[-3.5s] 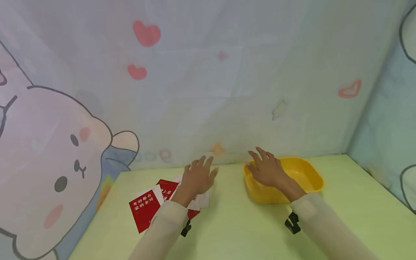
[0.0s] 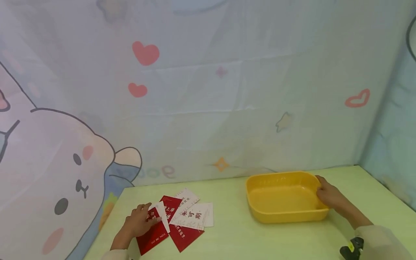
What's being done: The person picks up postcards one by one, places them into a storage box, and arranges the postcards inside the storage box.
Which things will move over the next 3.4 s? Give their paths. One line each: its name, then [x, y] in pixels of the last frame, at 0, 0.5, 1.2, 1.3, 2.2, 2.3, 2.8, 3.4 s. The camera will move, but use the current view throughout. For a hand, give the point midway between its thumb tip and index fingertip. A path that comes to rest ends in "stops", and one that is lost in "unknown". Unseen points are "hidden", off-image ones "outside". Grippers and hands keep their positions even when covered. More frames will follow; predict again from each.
yellow plastic storage box: [287, 197] [284, 198] [273, 196] [273, 196] [269, 195] [268, 195] [262, 196] [259, 197]
red postcard with white text: [151, 232] [152, 232] [156, 230] [155, 229] [157, 228] [157, 228] [166, 220] [176, 211]
left hand: [166, 205] [166, 208] [167, 209] [167, 209] [165, 210] [165, 210] [170, 202] [171, 190]
right hand: [314, 177] [311, 178] [302, 179] [301, 178] [297, 178] [296, 178] [291, 177] [289, 175]

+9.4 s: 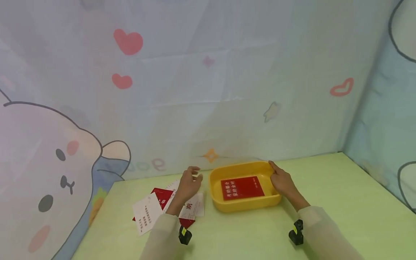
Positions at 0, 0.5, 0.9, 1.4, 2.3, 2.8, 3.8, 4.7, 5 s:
white postcard with small text: [148, 213] [148, 213] [148, 213] [148, 213] [151, 217] [151, 217] [155, 219] [160, 214] [163, 210]
left hand: [208, 169] [199, 173] [189, 180] [177, 185] [162, 194] [162, 196] [163, 199] [165, 195] [165, 189]

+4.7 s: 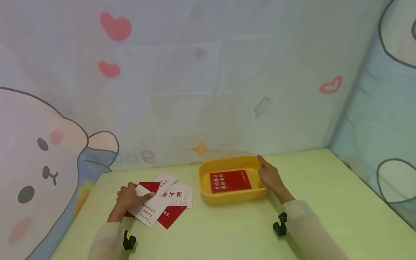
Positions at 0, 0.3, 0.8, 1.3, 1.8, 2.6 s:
white postcard with small text: [148, 206] [151, 201] [156, 196] [165, 187] [175, 178] [189, 173]
left hand: [155, 188] [155, 182] [155, 176] [158, 169] [165, 165] [175, 163]

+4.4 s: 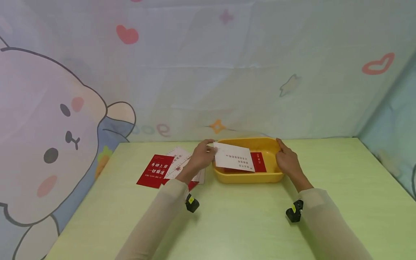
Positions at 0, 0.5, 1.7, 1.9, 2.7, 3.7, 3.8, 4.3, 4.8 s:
white postcard with small text: [233, 157] [235, 158] [242, 159] [244, 160] [249, 162] stops
left hand: [221, 143] [224, 144] [229, 148] [231, 150] [235, 153] [238, 159] [238, 159] [240, 156] [238, 146]

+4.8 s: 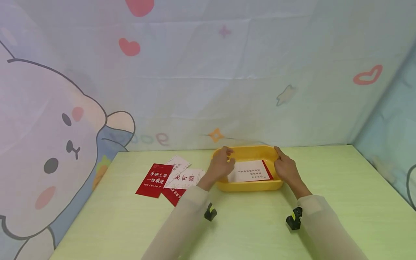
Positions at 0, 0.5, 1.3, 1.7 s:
left hand: [237, 153] [229, 151] [211, 152] [197, 157]

